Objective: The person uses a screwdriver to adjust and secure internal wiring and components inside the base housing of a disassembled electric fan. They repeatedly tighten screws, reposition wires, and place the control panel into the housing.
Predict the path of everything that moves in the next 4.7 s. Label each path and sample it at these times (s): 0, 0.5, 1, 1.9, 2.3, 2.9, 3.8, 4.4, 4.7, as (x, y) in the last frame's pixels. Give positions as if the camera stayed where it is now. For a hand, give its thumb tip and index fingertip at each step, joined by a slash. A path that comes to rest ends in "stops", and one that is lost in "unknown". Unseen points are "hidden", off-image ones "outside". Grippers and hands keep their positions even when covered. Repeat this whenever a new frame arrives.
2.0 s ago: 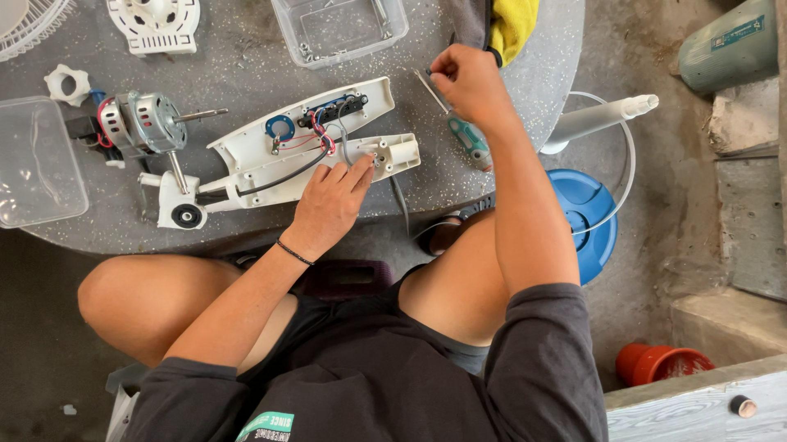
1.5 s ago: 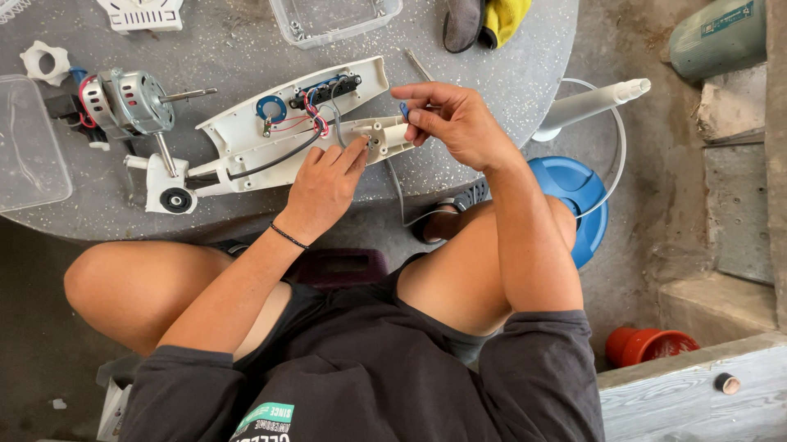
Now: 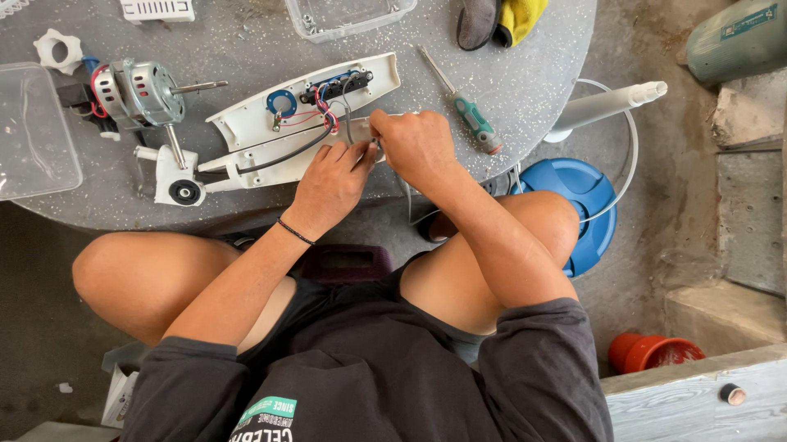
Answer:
right hand: (378, 134)/(380, 132) (386, 135)/(382, 130) (380, 148)/(395, 150) (387, 137)/(396, 138) (402, 135)/(400, 136) (389, 139)/(382, 136) (387, 139)/(383, 133) (378, 155)/(391, 149) (386, 150)/(397, 146)

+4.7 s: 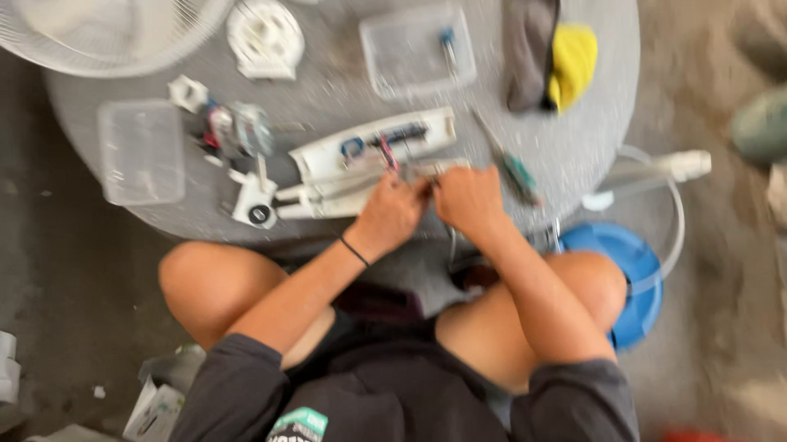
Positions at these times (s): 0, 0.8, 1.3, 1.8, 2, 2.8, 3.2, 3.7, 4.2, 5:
white fan housing half with black cable: (369, 193) (369, 193) (369, 193) (369, 193) (369, 193) (369, 193) (369, 193) (395, 180) (394, 172) (384, 163)
small blue cord clamp: hidden hidden hidden hidden hidden hidden (454, 167) (460, 173) (450, 151) (450, 151)
gray power cord: (451, 246) (451, 246) (451, 246) (451, 246) (451, 246) hidden hidden hidden (465, 205) (468, 165)
left hand: (421, 204)/(424, 195) (431, 207)/(436, 197) (432, 204)/(439, 191) (433, 200)/(436, 188) (431, 199)/(435, 187) (429, 187)/(432, 175) (435, 177)/(443, 154) (428, 203)/(438, 148) (424, 195)/(429, 169) (417, 147)/(415, 144)
right hand: (436, 190)/(447, 188) (447, 192)/(458, 191) (455, 186)/(460, 191) (452, 188)/(452, 175) (456, 187)/(454, 180) (449, 171)/(457, 166) (449, 181)/(468, 158) (452, 185)/(467, 170) (473, 171)/(477, 162) (455, 155)/(467, 146)

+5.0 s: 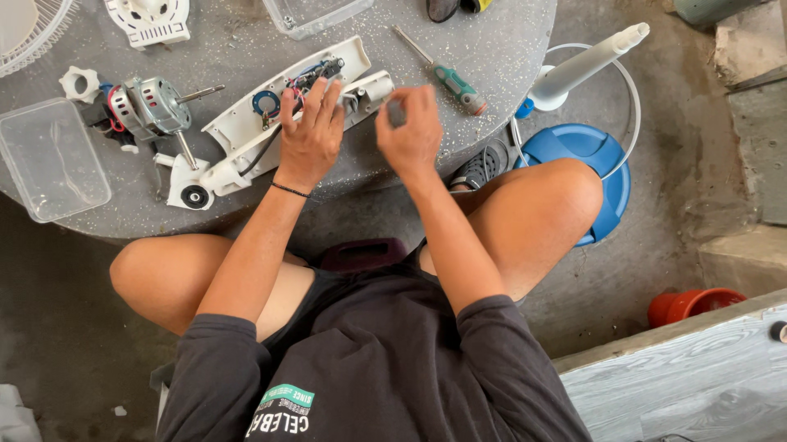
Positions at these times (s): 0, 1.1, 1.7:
gray power cord: (396, 117) (365, 127) (408, 193)
right hand: (382, 109)/(390, 95) (354, 121)/(361, 115) (370, 128)/(364, 123)

